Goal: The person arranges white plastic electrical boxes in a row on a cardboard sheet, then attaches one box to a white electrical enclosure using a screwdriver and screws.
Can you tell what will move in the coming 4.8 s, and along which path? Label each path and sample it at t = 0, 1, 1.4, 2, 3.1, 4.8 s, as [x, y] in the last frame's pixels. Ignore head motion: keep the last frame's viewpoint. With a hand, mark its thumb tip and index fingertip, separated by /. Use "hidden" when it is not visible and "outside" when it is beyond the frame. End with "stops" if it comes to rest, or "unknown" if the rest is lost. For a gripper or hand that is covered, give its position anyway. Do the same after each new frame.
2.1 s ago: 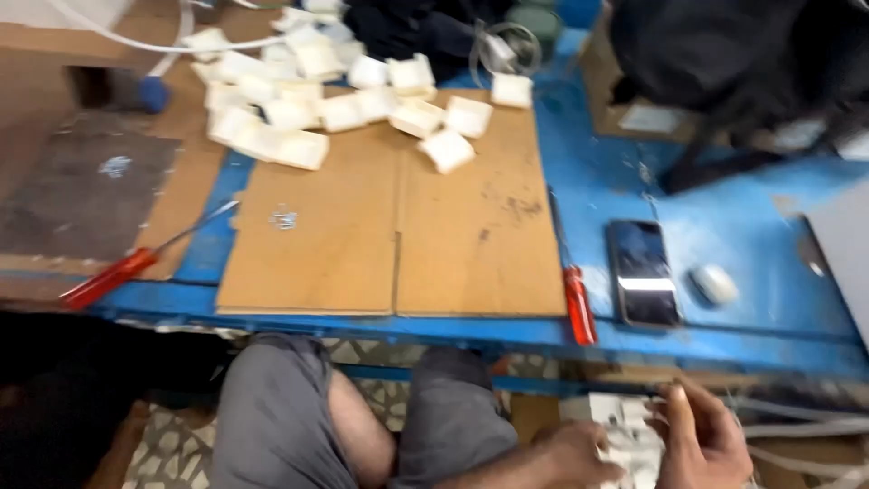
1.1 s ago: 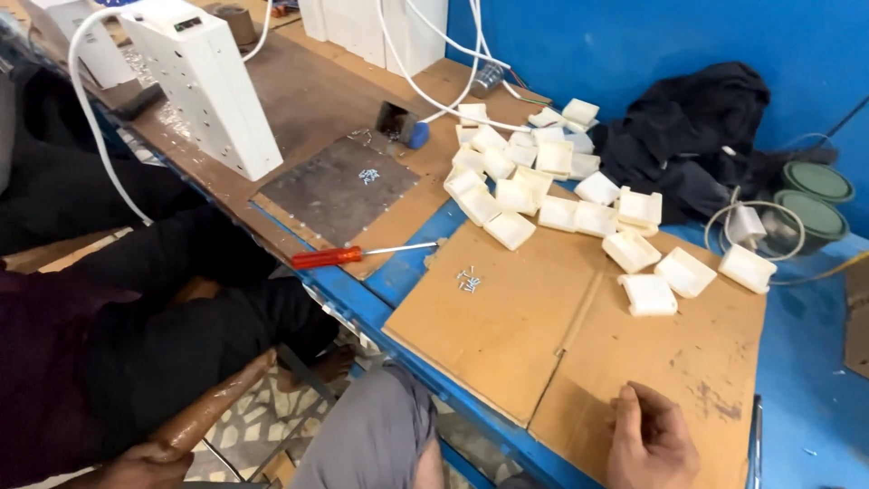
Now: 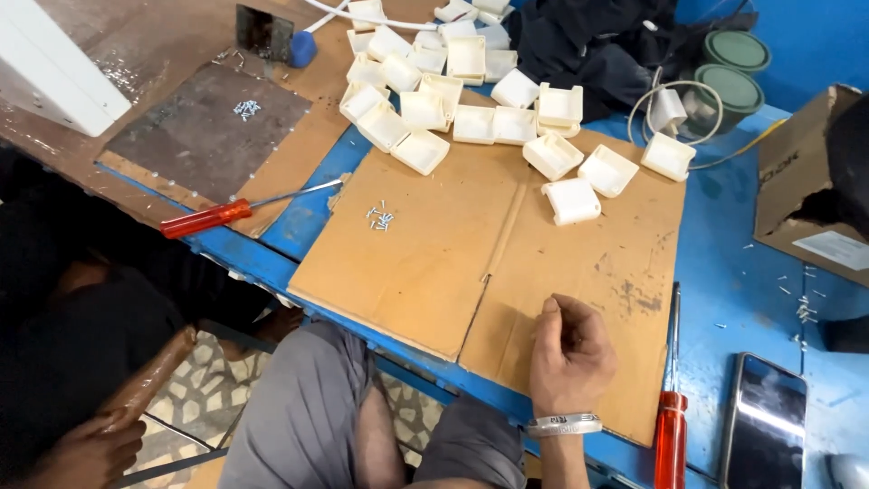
left hand: [127, 411]/[136, 432] [95, 388]/[107, 404] [88, 278]/[83, 270] [158, 197]/[161, 187] [169, 189]/[166, 176] unknown

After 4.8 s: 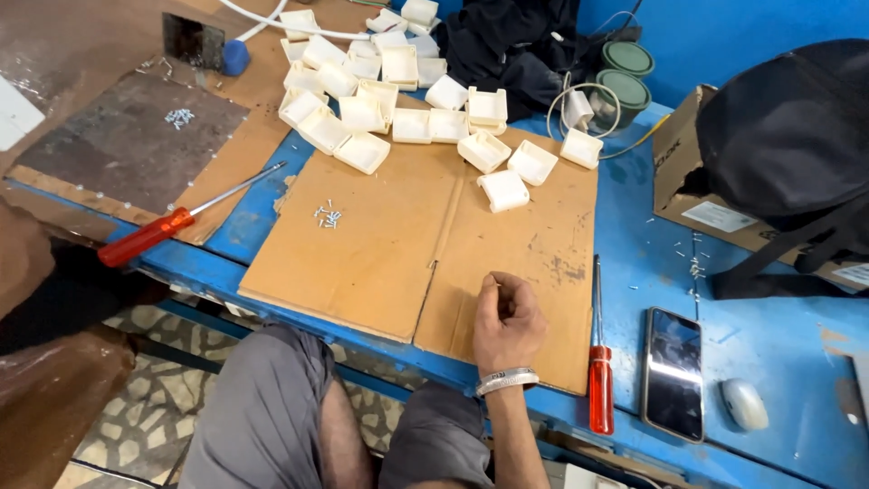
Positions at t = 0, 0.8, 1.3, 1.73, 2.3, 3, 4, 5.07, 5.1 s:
white plastic box: [504, 190] [504, 190] [504, 190] [504, 190] [504, 190] [490, 198] [499, 211] [574, 220] [574, 220]
right hand: [491, 278]/[494, 278] [501, 279]/[499, 279] [526, 288]/[542, 276] [531, 298]/[561, 283] [523, 268]/[550, 250] [492, 226]/[518, 199] [487, 237]/[522, 208] [587, 243]/[599, 201] [592, 243]/[602, 200]

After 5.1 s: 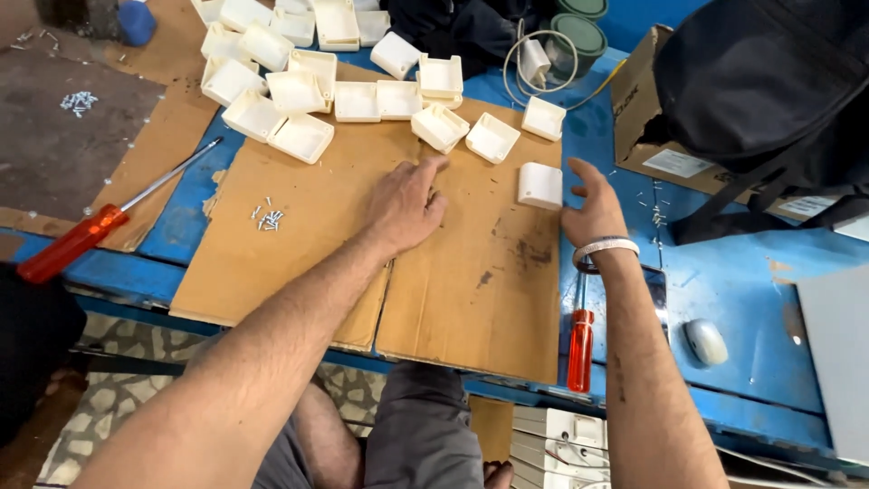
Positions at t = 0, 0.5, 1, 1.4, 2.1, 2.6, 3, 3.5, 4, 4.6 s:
white plastic box: [492, 137] [492, 137] [492, 137] [490, 137] [485, 173] [486, 179] [485, 176] [491, 178] [500, 180] [500, 180]
white plastic box: [440, 126] [440, 126] [440, 126] [440, 126] [440, 126] [440, 126] [440, 126] [440, 126] [427, 125] [457, 169]
left hand: [440, 198]/[441, 160] [439, 199]/[440, 161] [441, 203]/[440, 161] [440, 204]/[440, 162] [440, 203]/[438, 162] [441, 203]/[439, 162] [436, 202]/[435, 163] [436, 202]/[435, 165] [422, 184]/[417, 159] [415, 177]/[419, 152]
right hand: [560, 208]/[568, 162] [518, 195]/[554, 163] [520, 188]/[561, 152] [509, 166]/[504, 148] [501, 169]/[521, 167] [496, 200]/[499, 141] [502, 201]/[510, 142] [506, 204]/[516, 143] [428, 151]/[437, 122] [450, 178]/[443, 183]

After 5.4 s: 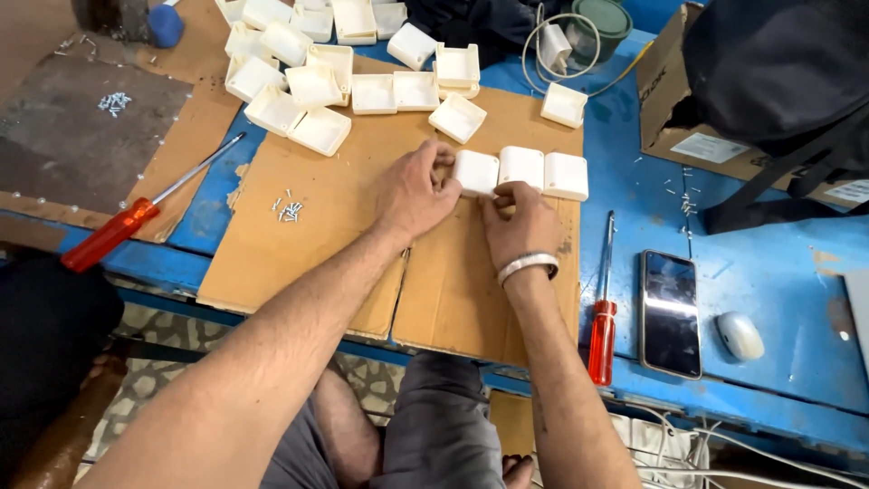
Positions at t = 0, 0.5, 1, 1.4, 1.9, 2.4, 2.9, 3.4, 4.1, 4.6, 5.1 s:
white plastic box: [458, 117] [458, 117] [458, 117] [458, 117] [458, 117] [458, 117] [458, 117] [470, 105] [427, 144] [436, 150] [434, 153]
left hand: [455, 181]/[447, 156] [450, 185]/[447, 147] [456, 190]/[444, 143] [458, 181]/[445, 146] [453, 179]/[441, 143] [443, 171]/[437, 139] [441, 145]/[441, 119] [455, 125]/[449, 112] [398, 135]/[403, 136] [420, 160]/[409, 139] [380, 127]/[370, 115]
right hand: [484, 199]/[500, 194] [495, 188]/[507, 191] [538, 193]/[565, 171] [541, 200]/[576, 172] [545, 199]/[585, 169] [466, 208]/[485, 217] stops

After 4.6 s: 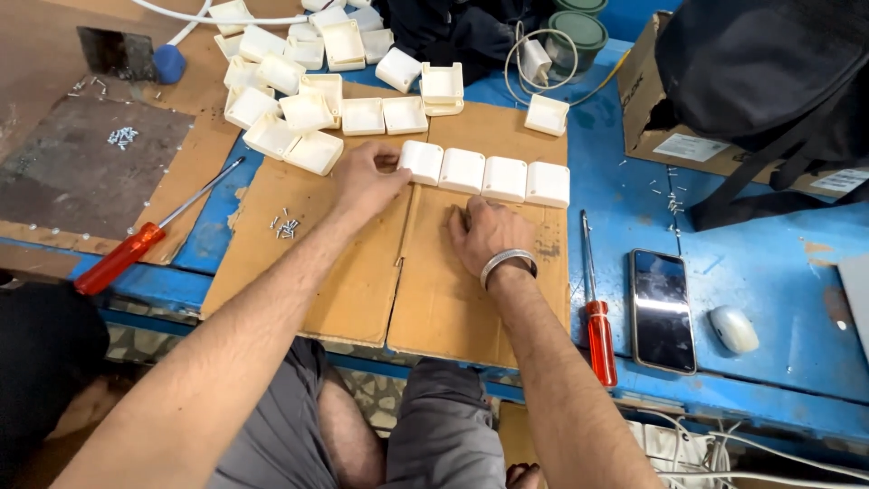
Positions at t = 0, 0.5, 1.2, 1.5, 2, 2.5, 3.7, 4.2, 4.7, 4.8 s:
white plastic box: [307, 111] [307, 111] [314, 106] [357, 190] [363, 192] [530, 172] stops
white plastic box: [363, 115] [363, 115] [363, 115] [363, 115] [363, 115] [363, 115] [371, 121] [365, 150] [350, 192] [352, 192]
left hand: [407, 172]/[395, 153] [366, 143]/[356, 132] [326, 120]/[315, 104] [346, 178]/[337, 161] [368, 214]/[366, 147] [528, 195]/[540, 122] [369, 140]/[371, 119] [353, 132]/[354, 120] [352, 199]/[347, 152] [346, 214]/[349, 156]

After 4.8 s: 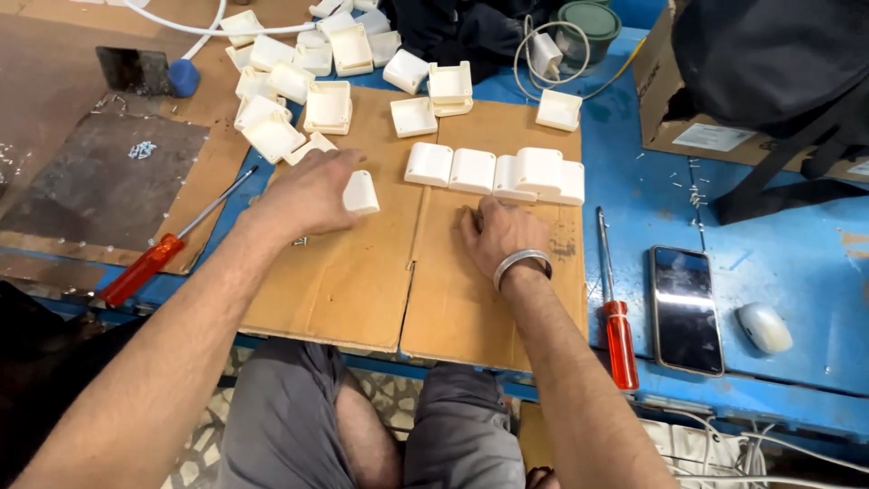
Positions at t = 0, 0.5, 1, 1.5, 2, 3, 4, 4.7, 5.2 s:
white plastic box: [360, 193] [469, 154] [498, 167] stops
white plastic box: [314, 145] [314, 145] [314, 145] [314, 145] [315, 162] [346, 172] [458, 159] [446, 163] [446, 163]
left hand: [354, 215]/[355, 157] [462, 178]/[469, 105] [486, 192]/[504, 117] [483, 170]/[490, 105] [320, 177]/[317, 146] [342, 196]/[347, 139] [448, 179]/[462, 110] [348, 147]/[345, 114] [347, 139]/[337, 127]

